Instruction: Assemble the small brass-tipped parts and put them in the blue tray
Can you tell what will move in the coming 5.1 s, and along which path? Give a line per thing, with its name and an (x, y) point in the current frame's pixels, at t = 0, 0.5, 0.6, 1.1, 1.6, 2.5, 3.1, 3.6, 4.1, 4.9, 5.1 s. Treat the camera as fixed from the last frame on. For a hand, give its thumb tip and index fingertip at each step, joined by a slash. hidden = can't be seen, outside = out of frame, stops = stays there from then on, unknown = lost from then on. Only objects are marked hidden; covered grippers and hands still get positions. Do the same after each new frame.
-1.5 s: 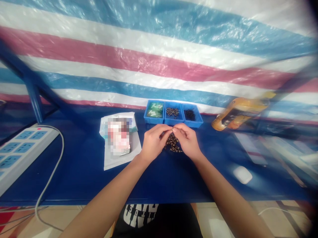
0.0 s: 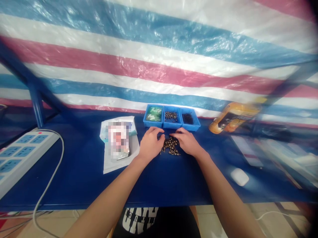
left hand: (163, 135)/(165, 132) (164, 135)/(165, 133) (164, 135)/(165, 132) (172, 139)/(174, 135) (170, 135)/(171, 133) (170, 135)/(169, 126) (165, 132)/(167, 130) (169, 133)/(169, 132) (170, 133)/(169, 132) (161, 128)/(162, 128) (162, 128)/(163, 129)
right hand: (178, 138)/(170, 135) (177, 136)/(174, 137) (177, 136)/(175, 137) (172, 134)/(174, 136) (172, 135)/(171, 132) (188, 122)/(189, 123) (173, 133)/(172, 134) (171, 135)/(170, 135) (173, 131)/(173, 139) (177, 142)/(174, 140) (176, 143)/(175, 142)

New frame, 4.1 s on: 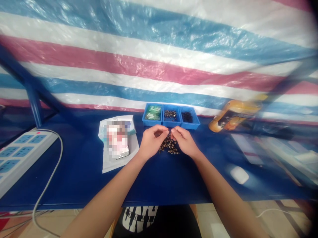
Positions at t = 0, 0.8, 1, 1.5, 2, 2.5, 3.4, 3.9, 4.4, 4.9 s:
small brass-tipped black part: hidden hidden (174, 142) (174, 134) (171, 134) (174, 121) hidden hidden hidden hidden
small brass-tipped black part: hidden hidden hidden hidden hidden hidden (173, 141) (173, 135) (172, 135) (175, 132)
left hand: (169, 132)/(168, 131) (160, 126)/(161, 127) (161, 127)/(162, 128) (168, 131)/(168, 130) (172, 134)/(169, 136) (167, 130)/(166, 133) (165, 131)/(166, 133) (173, 138)/(175, 135) (173, 137)/(173, 136) (166, 129)/(167, 130)
right hand: (172, 130)/(173, 137) (176, 140)/(174, 139) (176, 142)/(174, 140) (175, 136)/(173, 134) (172, 135)/(170, 134) (177, 128)/(178, 127) (175, 141)/(174, 141) (174, 135)/(173, 140) (173, 136)/(172, 138) (177, 129)/(178, 133)

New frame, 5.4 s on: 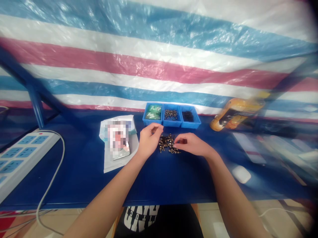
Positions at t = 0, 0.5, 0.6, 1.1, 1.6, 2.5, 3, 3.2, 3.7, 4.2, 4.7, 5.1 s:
small brass-tipped black part: hidden (171, 144) (170, 143) (173, 139) (172, 132) (171, 133) (171, 131) (169, 132) (173, 126) hidden hidden hidden
left hand: (163, 127)/(164, 130) (164, 128)/(165, 131) (164, 128)/(165, 131) (164, 128)/(165, 131) (172, 135)/(173, 136) (172, 135)/(171, 137) (169, 134)/(170, 135) (168, 134)/(168, 135) (166, 130)/(165, 136) (160, 127)/(161, 131) (161, 129)/(163, 132) (164, 130)/(165, 134)
right hand: (175, 144)/(175, 146) (173, 144)/(175, 147) (173, 144)/(175, 147) (175, 139)/(175, 142) (173, 130)/(173, 135) (172, 131)/(174, 136) (173, 130)/(177, 139) (170, 133)/(172, 139) (176, 126)/(176, 131) (176, 146)/(176, 147) (178, 146)/(176, 148) (178, 151)/(174, 149)

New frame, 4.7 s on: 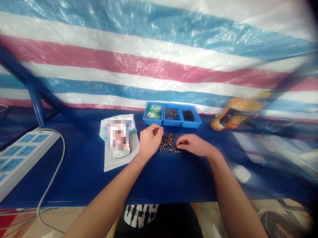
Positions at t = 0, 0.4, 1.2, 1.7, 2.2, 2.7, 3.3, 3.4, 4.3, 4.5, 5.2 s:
small brass-tipped black part: hidden (176, 148) (175, 138) (172, 133) (170, 133) hidden hidden hidden hidden hidden hidden
small brass-tipped black part: hidden hidden hidden hidden hidden hidden (177, 149) (178, 149) (175, 134) (174, 135) hidden
left hand: (162, 128)/(163, 132) (165, 130)/(165, 134) (171, 133)/(171, 137) (172, 133)/(172, 137) (170, 128)/(169, 137) (166, 128)/(166, 134) (156, 128)/(153, 128) (156, 128)/(153, 128) (172, 139)/(177, 132) (172, 138)/(177, 134) (168, 133)/(169, 133)
right hand: (179, 146)/(177, 148) (178, 150)/(174, 148) (177, 141)/(175, 140) (172, 136)/(172, 134) (173, 134)/(173, 137) (177, 135)/(178, 136) (180, 152)/(179, 152) (180, 151)/(180, 151) (176, 136)/(176, 134) (175, 136)/(173, 135) (184, 124)/(183, 120)

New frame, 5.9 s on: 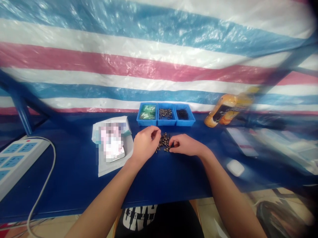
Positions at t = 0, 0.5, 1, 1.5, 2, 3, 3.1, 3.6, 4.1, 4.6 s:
small brass-tipped black part: (169, 149) (169, 143) (172, 134) hidden hidden hidden hidden hidden hidden hidden
left hand: (159, 132)/(161, 133) (160, 133)/(162, 134) (163, 134)/(164, 135) (161, 133)/(162, 134) (161, 133)/(162, 134) (165, 134)/(165, 138) (160, 130)/(160, 134) (146, 124)/(145, 127) (166, 137)/(167, 141) (165, 138)/(167, 139)
right hand: (171, 151)/(170, 148) (172, 145)/(169, 147) (173, 133)/(176, 136) (178, 125)/(179, 121) (174, 137)/(169, 137) (168, 134)/(170, 142) (169, 133)/(171, 141) (169, 134)/(171, 135) (179, 123)/(183, 120) (171, 140)/(166, 139)

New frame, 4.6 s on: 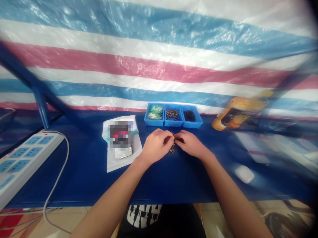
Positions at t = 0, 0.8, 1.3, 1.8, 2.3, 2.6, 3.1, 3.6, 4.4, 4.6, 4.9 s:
left hand: (172, 138)/(173, 140) (172, 136)/(172, 141) (174, 137)/(171, 143) (168, 134)/(167, 136) (160, 128)/(159, 130) (170, 137)/(172, 138) (171, 138)/(173, 139) (171, 138)/(173, 139) (173, 138)/(174, 136) (171, 136)/(173, 135) (172, 135)/(173, 135)
right hand: (177, 141)/(172, 140) (174, 137)/(170, 135) (177, 133)/(179, 141) (180, 129)/(181, 123) (177, 143)/(172, 141) (175, 142)/(173, 142) (177, 140)/(172, 139) (181, 133)/(175, 134) (175, 135)/(174, 136) (175, 135)/(172, 133) (177, 132)/(176, 136)

